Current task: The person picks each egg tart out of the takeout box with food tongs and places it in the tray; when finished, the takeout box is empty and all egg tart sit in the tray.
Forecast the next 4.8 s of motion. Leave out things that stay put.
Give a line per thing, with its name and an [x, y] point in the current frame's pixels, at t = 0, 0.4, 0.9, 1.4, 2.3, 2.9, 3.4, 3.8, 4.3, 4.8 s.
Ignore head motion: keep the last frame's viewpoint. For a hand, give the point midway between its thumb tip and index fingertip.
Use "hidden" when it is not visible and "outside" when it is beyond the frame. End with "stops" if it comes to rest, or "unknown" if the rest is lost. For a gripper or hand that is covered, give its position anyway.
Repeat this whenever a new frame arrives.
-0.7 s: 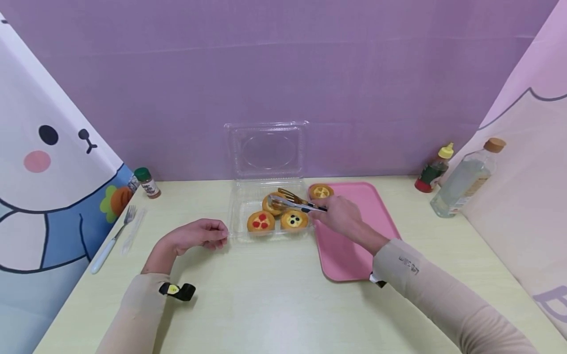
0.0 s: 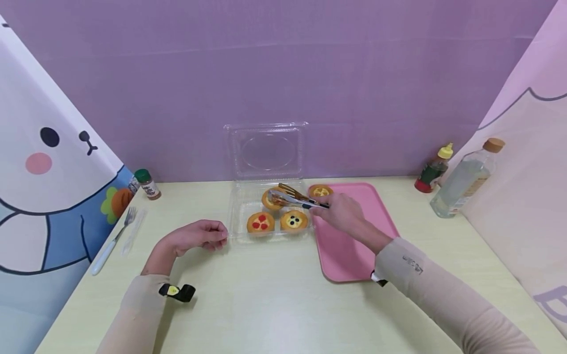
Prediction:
metal food tongs: [299, 199] [300, 195] [309, 191] [323, 186] [369, 182] [375, 189] [372, 195] stops
egg tart with yellow fruit: [274, 200] [275, 196] [283, 191] [297, 184] [342, 177] [349, 185] [348, 191] [347, 195] stops
right hand: [308, 205] [312, 203] [320, 200] [336, 193] [382, 192] [388, 201] [386, 206] [384, 208] stops

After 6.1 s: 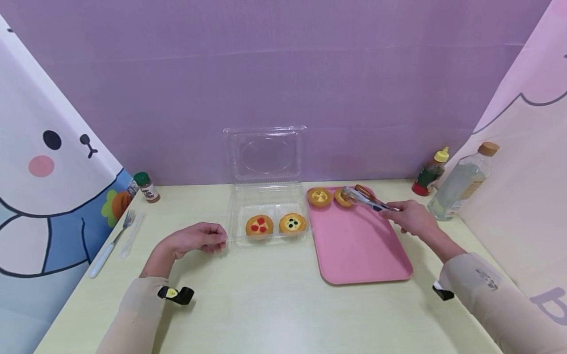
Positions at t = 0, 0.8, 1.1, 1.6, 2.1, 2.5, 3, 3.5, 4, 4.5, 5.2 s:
metal food tongs: [369, 199] [371, 192] [360, 189] [328, 198] [299, 215] [288, 219] [285, 221] [283, 222] [284, 221] [284, 218] [287, 213]
right hand: [381, 211] [380, 203] [371, 200] [342, 207] [312, 221] [301, 223] [298, 224] [296, 225] [296, 225] [297, 225] [300, 220]

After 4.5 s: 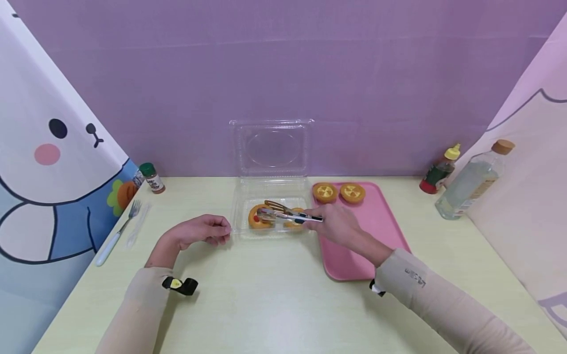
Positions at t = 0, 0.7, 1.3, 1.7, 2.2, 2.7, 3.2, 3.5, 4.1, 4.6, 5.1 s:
metal food tongs: [289, 213] [292, 209] [294, 208] [296, 203] [304, 198] [320, 192] [344, 190] [360, 191] [372, 202] [367, 215] [364, 216]
egg tart with red fruit: [261, 217] [264, 213] [265, 214] [265, 210] [273, 203] [287, 193] [308, 189] [324, 190] [337, 201] [334, 213] [332, 216]
right hand: [301, 220] [305, 216] [307, 215] [309, 213] [319, 209] [337, 203] [362, 203] [378, 206] [391, 217] [385, 230] [382, 231]

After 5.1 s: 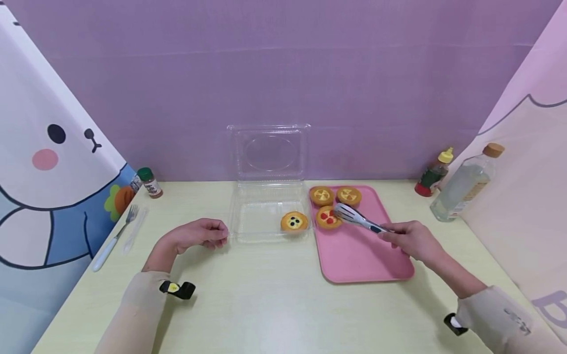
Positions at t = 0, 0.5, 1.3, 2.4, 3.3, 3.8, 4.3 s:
metal food tongs: [361, 218] [363, 220] [363, 220] [364, 216] [346, 198] [324, 207] [319, 210]
right hand: [379, 233] [380, 234] [379, 235] [382, 230] [362, 208] [340, 211] [330, 215]

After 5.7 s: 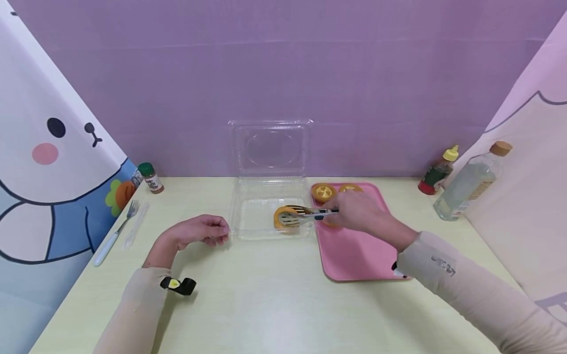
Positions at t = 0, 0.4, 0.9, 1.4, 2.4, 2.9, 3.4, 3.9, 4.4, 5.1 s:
metal food tongs: [309, 214] [309, 213] [306, 210] [309, 205] [339, 198] [361, 197] [381, 201] [389, 208] [387, 216] [386, 220]
egg tart with blueberries: [286, 218] [286, 217] [282, 212] [284, 205] [313, 194] [336, 192] [355, 195] [365, 202] [364, 212] [363, 216]
right hand: [321, 218] [321, 218] [322, 216] [327, 213] [361, 209] [383, 208] [403, 214] [411, 222] [409, 229] [409, 234]

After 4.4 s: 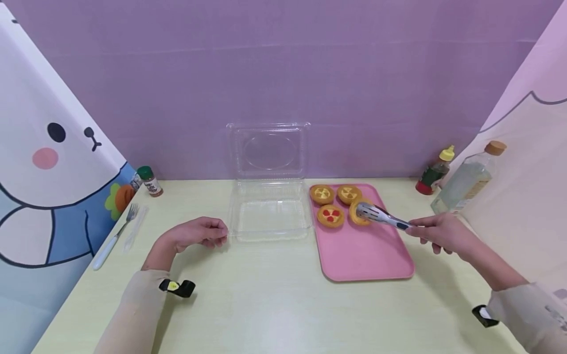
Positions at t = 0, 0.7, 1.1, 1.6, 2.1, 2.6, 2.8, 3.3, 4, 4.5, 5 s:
metal food tongs: [384, 216] [384, 220] [383, 220] [380, 219] [385, 214] [388, 213] [386, 214] [384, 214] [399, 202] [418, 204] [424, 214]
right hand: [406, 229] [406, 234] [404, 232] [402, 230] [402, 225] [404, 226] [403, 226] [401, 227] [416, 217] [435, 217] [442, 224]

